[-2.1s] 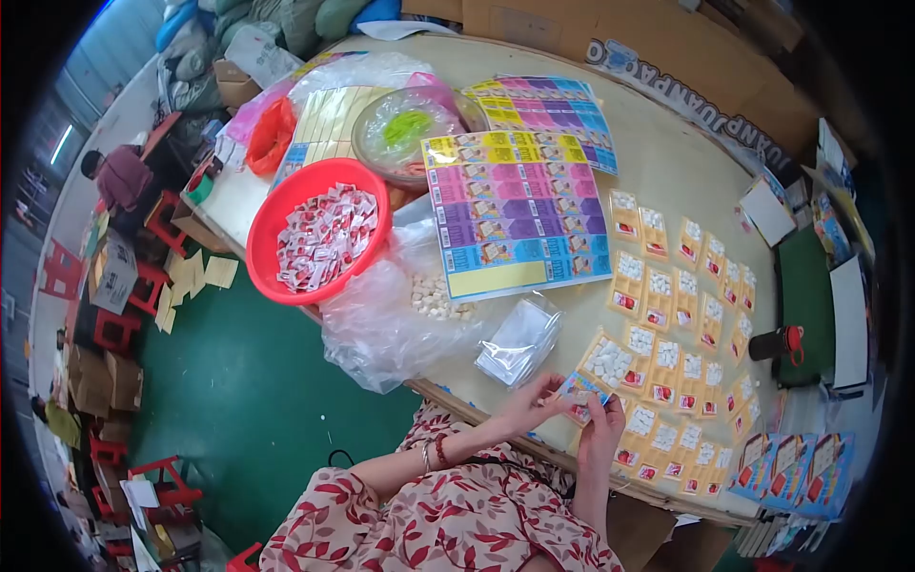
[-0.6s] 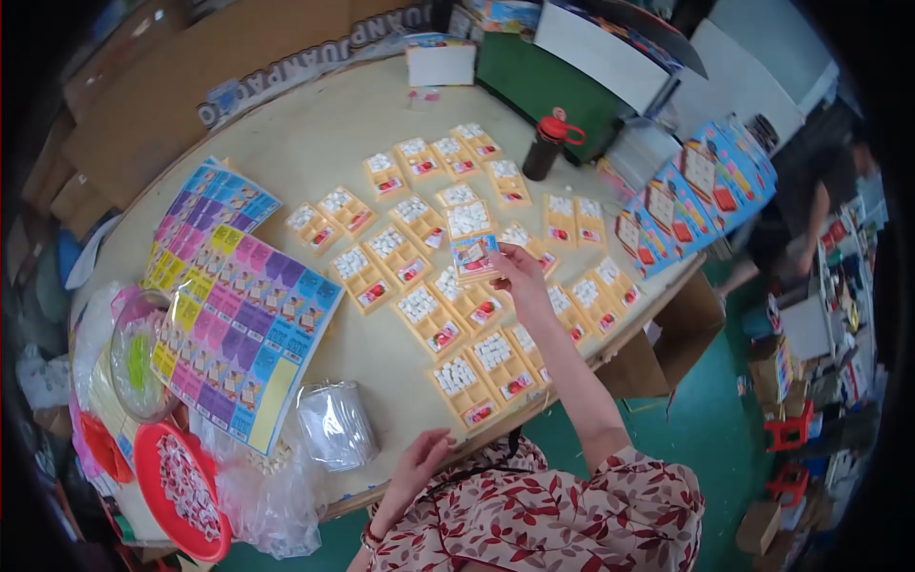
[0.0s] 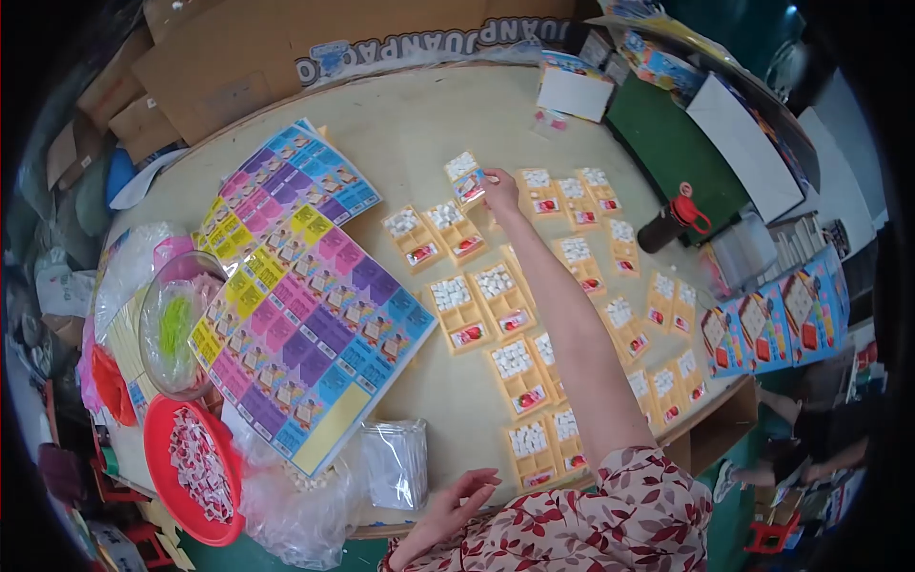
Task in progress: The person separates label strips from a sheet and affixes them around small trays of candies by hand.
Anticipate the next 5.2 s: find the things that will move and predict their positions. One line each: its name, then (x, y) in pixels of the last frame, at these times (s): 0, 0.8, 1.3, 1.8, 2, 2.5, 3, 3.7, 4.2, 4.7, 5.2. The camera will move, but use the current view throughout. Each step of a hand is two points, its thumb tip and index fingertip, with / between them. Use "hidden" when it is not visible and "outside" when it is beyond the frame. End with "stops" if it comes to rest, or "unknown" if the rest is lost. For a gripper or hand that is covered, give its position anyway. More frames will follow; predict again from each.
colorful label sheet: (312, 335) (312, 335) (307, 338) (292, 349) (293, 343) (300, 339) (310, 337) stops
blue label strip: (315, 406) (315, 406) (315, 406) (324, 399) (332, 388) (334, 324) (514, 395) (463, 477) (485, 456) (452, 474) (430, 497)
clear plastic tray lid: hidden hidden hidden hidden hidden hidden hidden hidden hidden (394, 491) (416, 494)
left hand: (488, 490)/(493, 475) (467, 496)/(474, 484) (295, 465)/(298, 459) (301, 471)/(302, 470) (302, 462)/(301, 460) (291, 462)/(289, 456) (361, 505)/(382, 468) (449, 511)/(433, 479) (390, 500)/(353, 481) (373, 498)/(359, 490) (392, 511)/(391, 484)
right hand: (480, 178)/(482, 172) (442, 226)/(435, 218) (370, 448)/(360, 439) (305, 482)/(292, 476) (306, 470)/(293, 469) (341, 326)/(339, 325) (542, 472)/(528, 473) (483, 512)/(481, 508) (513, 502)/(510, 502) (478, 512)/(478, 505) (456, 529)/(463, 519)

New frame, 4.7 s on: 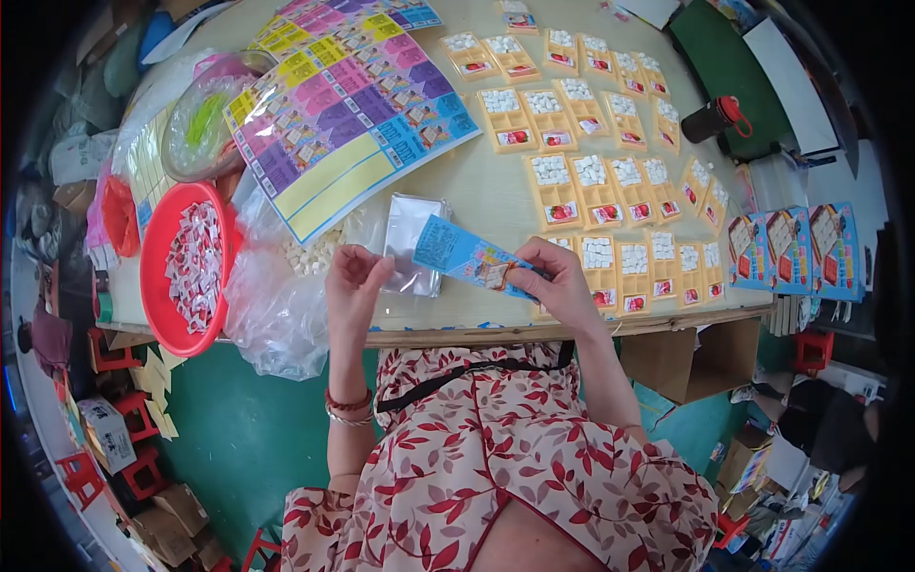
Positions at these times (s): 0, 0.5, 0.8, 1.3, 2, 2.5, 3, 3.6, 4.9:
blue label strip: (476, 260) (445, 291) (451, 288) (446, 288) (457, 295) (515, 295) (542, 318) (529, 282) (519, 280)
yellow candy tray: (558, 253) (558, 253) (558, 253) (558, 253) (558, 253) (558, 253) (558, 253) (558, 253) (540, 262)
clear plastic tray lid: (412, 257) (441, 248) (444, 245) (448, 246) (462, 256) (518, 266) (551, 292) (554, 272) (541, 255)
left hand: (386, 261)/(372, 252) (410, 259)/(414, 238) (409, 261)/(415, 241) (414, 261)/(423, 240) (433, 271)/(438, 246) (497, 278)/(502, 264) (536, 319)/(529, 312) (540, 292)/(521, 270) (507, 267)/(483, 226)
right hand: (510, 276)/(510, 270) (482, 290)/(490, 284) (481, 280)/(495, 282) (478, 283)/(494, 280) (494, 289)/(512, 252) (563, 301)/(566, 304) (588, 314)/(590, 313) (573, 275)/(584, 270) (557, 277)/(549, 272)

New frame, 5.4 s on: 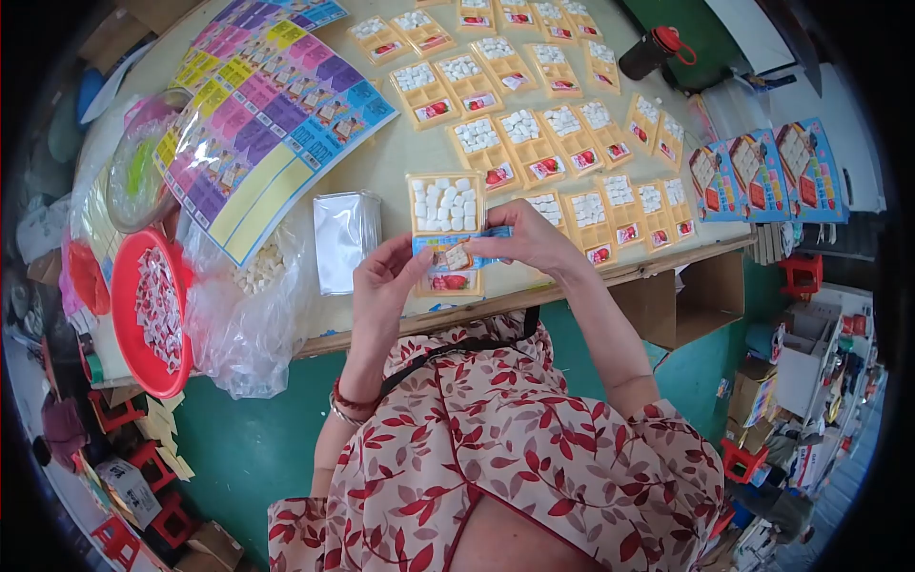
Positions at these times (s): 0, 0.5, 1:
blue label strip: (455, 253) (430, 255) (443, 252)
yellow candy tray: (446, 233) (415, 240) (443, 234)
clear plastic tray lid: (446, 227) (414, 234) (441, 230)
left hand: (427, 252)/(423, 237) (404, 262)/(404, 250) (429, 262)/(422, 247)
right hand: (467, 248)/(469, 249) (508, 239)/(509, 207) (464, 260)/(466, 245)

